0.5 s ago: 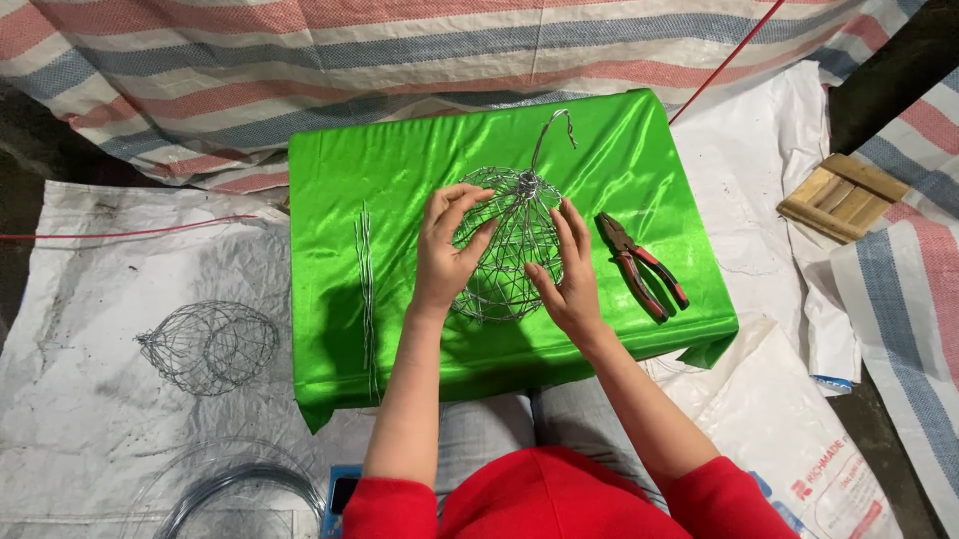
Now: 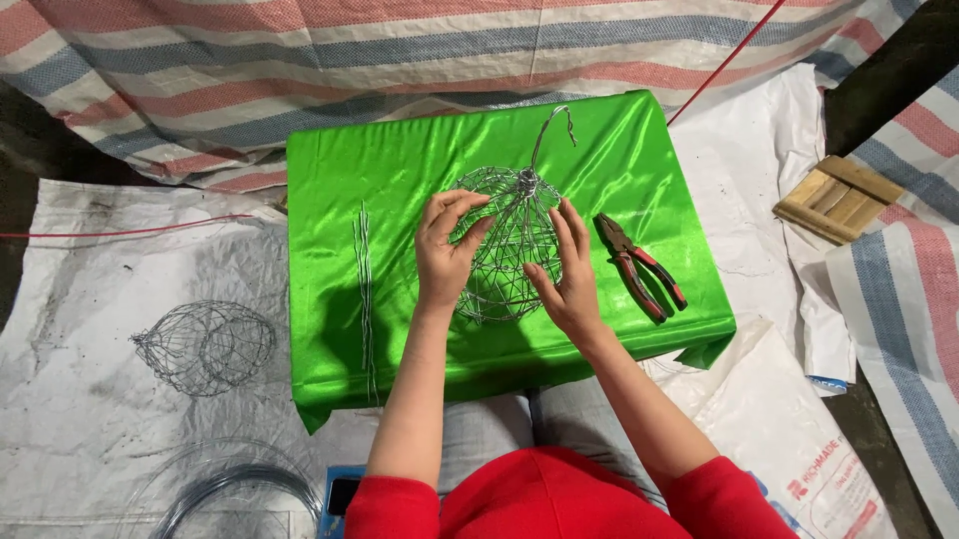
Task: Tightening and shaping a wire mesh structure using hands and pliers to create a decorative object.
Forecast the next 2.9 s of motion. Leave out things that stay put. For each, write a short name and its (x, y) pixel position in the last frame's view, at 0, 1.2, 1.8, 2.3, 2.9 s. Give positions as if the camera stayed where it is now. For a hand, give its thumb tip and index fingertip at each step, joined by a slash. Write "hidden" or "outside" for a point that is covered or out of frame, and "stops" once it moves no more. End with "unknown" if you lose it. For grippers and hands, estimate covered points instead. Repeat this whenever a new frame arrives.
left hand: (494, 215)/(487, 198) (530, 255)/(471, 173) (536, 267)/(481, 180) (535, 215)/(528, 186) (465, 173)/(473, 153)
right hand: (521, 263)/(549, 209) (540, 240)/(556, 163) (572, 206)/(561, 171) (556, 209)/(550, 201) (617, 298)/(643, 257)

